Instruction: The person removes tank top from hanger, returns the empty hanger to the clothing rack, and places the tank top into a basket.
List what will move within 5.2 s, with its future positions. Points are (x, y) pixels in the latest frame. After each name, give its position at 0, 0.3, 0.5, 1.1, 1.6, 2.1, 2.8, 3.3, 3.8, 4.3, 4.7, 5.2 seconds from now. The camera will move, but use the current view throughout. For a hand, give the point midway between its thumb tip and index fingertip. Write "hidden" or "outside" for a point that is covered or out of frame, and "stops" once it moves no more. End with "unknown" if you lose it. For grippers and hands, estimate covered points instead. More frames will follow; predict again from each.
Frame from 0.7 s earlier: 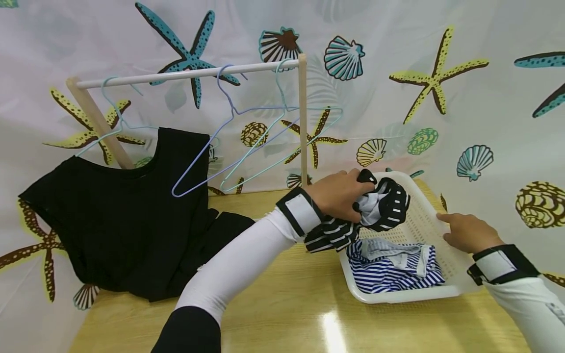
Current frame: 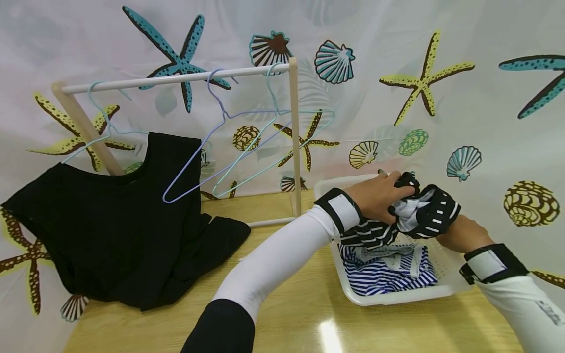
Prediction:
black-and-white striped garment: (406, 216) (398, 225) (392, 234) (387, 239) (361, 245) stops
left hand: (399, 205) (391, 211) (384, 215) (379, 218) (344, 203) (296, 202) (256, 206) (241, 206) (225, 208) (215, 209) (189, 205) (120, 193)

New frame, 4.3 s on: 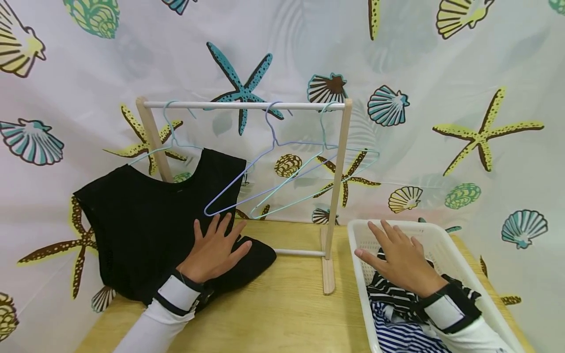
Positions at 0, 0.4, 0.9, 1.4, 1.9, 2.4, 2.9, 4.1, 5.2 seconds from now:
black tank top: (168, 230) (168, 230) (168, 230) (168, 230) (180, 234) (188, 235) (196, 235) (200, 224) hidden
light turquoise wire hanger: (174, 146) (174, 146) (174, 146) (174, 146) (174, 146) (189, 145) (194, 145) (191, 130) hidden
left hand: (251, 229) (228, 221) (172, 201) (134, 172) (151, 172) (163, 164) (170, 160) (163, 139) unknown
right hand: (361, 234) (347, 227) (339, 208) (336, 192) (334, 186) stops

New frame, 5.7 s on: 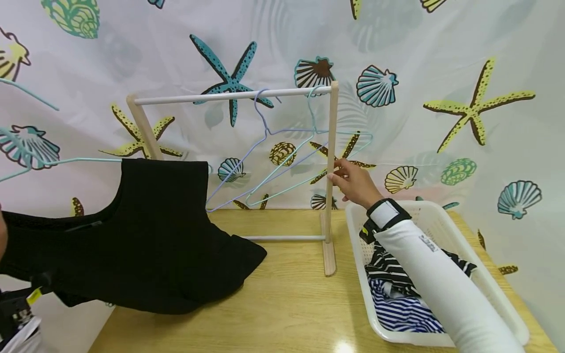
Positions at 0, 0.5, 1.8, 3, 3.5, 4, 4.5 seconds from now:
black tank top: hidden (162, 257) (239, 296) (255, 305) (254, 306) stops
light turquoise wire hanger: hidden (88, 179) (226, 237) (248, 258) (252, 261) stops
right hand: (328, 172) (328, 172) (328, 172) (316, 264) (320, 269) stops

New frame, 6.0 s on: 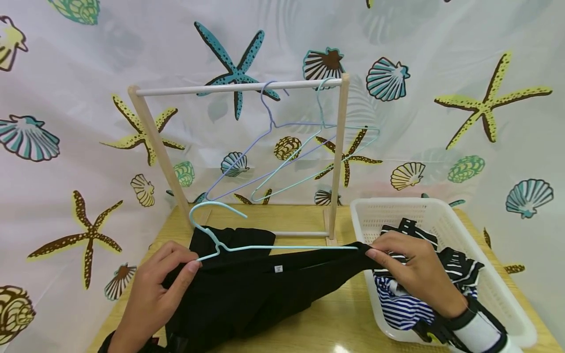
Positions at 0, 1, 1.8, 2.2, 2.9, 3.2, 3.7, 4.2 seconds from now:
black tank top: (252, 292) (250, 302) (240, 304) (238, 302) (246, 300) stops
light turquoise wire hanger: (222, 250) (230, 252) (237, 257) (239, 258) (267, 266) (268, 267) (278, 262) (279, 266)
left hand: (204, 260) (211, 256) (218, 260) (221, 260) (246, 262) (247, 263) (239, 261) (239, 268)
right hand: (365, 250) (346, 270) (334, 275) (345, 256) (337, 278) (344, 278) (353, 274) (356, 274)

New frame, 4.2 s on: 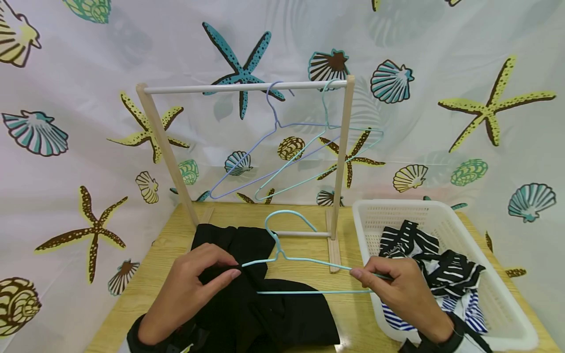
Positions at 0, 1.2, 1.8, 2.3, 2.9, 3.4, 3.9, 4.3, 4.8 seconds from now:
black tank top: (247, 299) (247, 302) (247, 299) (248, 299) (246, 299) (246, 298) (245, 284) (247, 282) (246, 277)
light turquoise wire hanger: (282, 264) (296, 266) (301, 264) (303, 263) (303, 262) (306, 257) (304, 255) (304, 253) (310, 258)
right hand: (358, 274) (371, 275) (372, 272) (375, 273) (375, 272) (376, 267) (370, 262) (370, 259) (375, 259)

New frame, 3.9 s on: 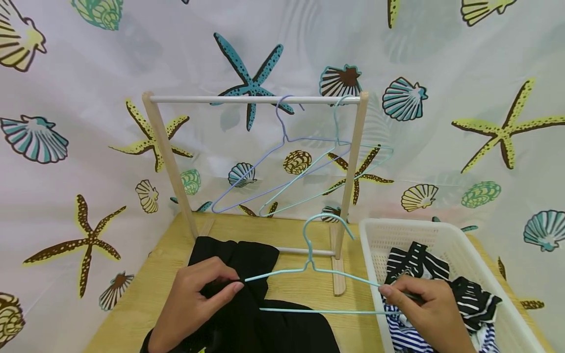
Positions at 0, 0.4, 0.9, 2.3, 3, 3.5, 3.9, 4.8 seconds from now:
black tank top: (247, 309) (249, 307) (248, 301) (245, 294) stops
light turquoise wire hanger: (311, 277) (310, 275) (317, 280) (335, 269) (331, 267) (330, 267) (330, 269) (336, 258)
right hand: (383, 288) (382, 285) (388, 286) (400, 274) (402, 275) (401, 276) (403, 277) (405, 263)

